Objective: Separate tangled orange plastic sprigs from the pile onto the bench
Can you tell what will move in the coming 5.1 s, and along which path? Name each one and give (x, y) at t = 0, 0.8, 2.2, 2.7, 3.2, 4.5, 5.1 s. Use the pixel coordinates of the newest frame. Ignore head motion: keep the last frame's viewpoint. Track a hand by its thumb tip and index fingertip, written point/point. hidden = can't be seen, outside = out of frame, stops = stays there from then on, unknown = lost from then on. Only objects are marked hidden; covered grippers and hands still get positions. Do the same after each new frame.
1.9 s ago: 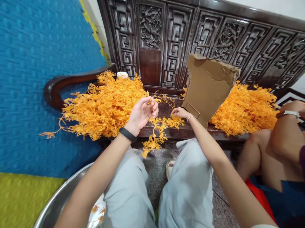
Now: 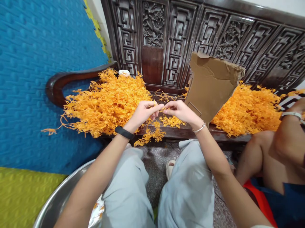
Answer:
long branching orange plastic sprig: (152, 130) (158, 135) (150, 132) (151, 133) (157, 129) (150, 129) (147, 128)
small orange plastic tuft: hidden (162, 110) (175, 111) hidden hidden hidden hidden
left hand: (165, 107)/(157, 116) (158, 96)/(147, 111) (145, 93)/(140, 110) (148, 91)/(147, 108) (140, 85)/(158, 96) (160, 99)/(163, 108) (162, 105)/(158, 107)
right hand: (163, 112)/(162, 113) (163, 109)/(165, 110) (172, 113)/(173, 110) (169, 118)/(169, 117) (163, 102)/(157, 109) (162, 103)/(164, 106) (164, 101)/(167, 99)

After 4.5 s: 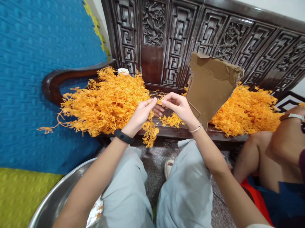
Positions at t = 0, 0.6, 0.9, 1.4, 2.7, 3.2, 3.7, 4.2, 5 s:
long branching orange plastic sprig: (150, 129) (148, 127) (148, 127) (147, 128) (163, 137) (162, 141) (169, 143) (158, 132) (157, 130)
small orange plastic tuft: hidden hidden hidden hidden (162, 108) (166, 113) (176, 99) (167, 97) hidden
left hand: (161, 98)/(163, 108) (162, 104)/(158, 106) (162, 105)/(157, 104) (163, 104)/(157, 107) (158, 110)/(149, 114) (161, 116)/(149, 119) (151, 92)/(145, 115) (155, 96)/(149, 106) (150, 94)/(150, 103)
right hand: (162, 102)/(165, 105) (164, 100)/(168, 98) (162, 103)/(162, 97) (162, 104)/(164, 106) (164, 106)/(165, 107) (169, 112)/(169, 112) (175, 96)/(173, 105) (169, 97)/(169, 96) (170, 115)/(169, 112)

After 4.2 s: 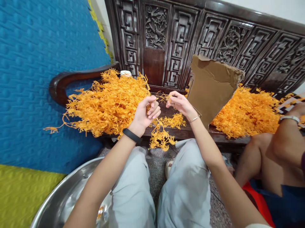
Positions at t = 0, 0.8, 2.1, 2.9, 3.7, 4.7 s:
long branching orange plastic sprig: (160, 133) (159, 131) (168, 141) (154, 124) (152, 130) (150, 129)
left hand: (157, 97)/(151, 107) (152, 96)/(152, 105) (175, 115)/(176, 114) (158, 98)/(161, 95) (162, 100)/(157, 105) (161, 103)/(156, 103)
right hand: (171, 98)/(171, 98) (171, 116)/(170, 113) (200, 85)/(183, 99) (156, 112)/(158, 108) (161, 103)/(168, 103) (165, 103)/(167, 95)

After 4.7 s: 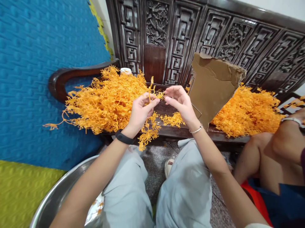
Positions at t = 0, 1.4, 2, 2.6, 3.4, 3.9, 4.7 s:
long branching orange plastic sprig: (150, 127) (147, 128) (146, 130) (156, 131) (155, 131) (154, 130) (152, 126)
small orange plastic tuft: hidden hidden hidden (168, 105) (175, 92) (178, 114) hidden
left hand: (161, 101)/(156, 101) (163, 108)/(158, 108) (167, 112)/(166, 113) (168, 110)/(162, 111) (170, 106)/(168, 110) (164, 99)/(167, 102) (154, 92)/(161, 97)
right hand: (165, 100)/(168, 93) (163, 106)/(165, 104) (164, 106)/(167, 108) (170, 107)/(168, 107) (178, 94)/(178, 91) (175, 114)/(176, 114) (162, 120)/(161, 117)

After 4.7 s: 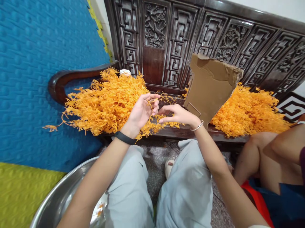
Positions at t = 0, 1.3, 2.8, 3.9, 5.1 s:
long branching orange plastic sprig: (150, 127) (160, 127) (166, 125) (168, 125) (162, 128)
left hand: (152, 93)/(159, 98) (167, 110)/(165, 109) (169, 111)/(168, 104) (164, 111)/(163, 110) (165, 113)/(164, 109)
right hand: (160, 120)/(160, 117) (165, 99)/(167, 103) (165, 107)/(166, 102) (174, 106)/(170, 97) (167, 109)/(169, 111)

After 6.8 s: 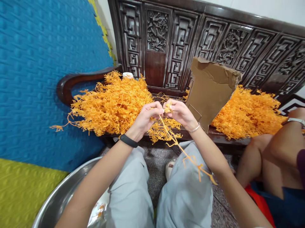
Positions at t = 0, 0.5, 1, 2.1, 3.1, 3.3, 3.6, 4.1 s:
long branching orange plastic sprig: (164, 132) (163, 128) (164, 122) (158, 119) (153, 118) (155, 117) (157, 117) (160, 124)
small orange plastic tuft: (168, 108) (182, 93) (177, 93) (177, 116) hidden hidden hidden hidden
left hand: (164, 112)/(160, 115) (157, 103)/(150, 108) (163, 102)/(163, 107) (156, 102)/(157, 101) (163, 110)/(157, 98) (161, 105)/(153, 96) (164, 104)/(151, 87) (170, 110)/(166, 114)
right hand: (169, 108)/(167, 110) (182, 90)/(184, 95) (178, 92)/(175, 95) (175, 116)/(176, 114) (165, 109)/(169, 106) (166, 106)/(173, 104) (168, 102)/(176, 101) (167, 106)/(172, 103)

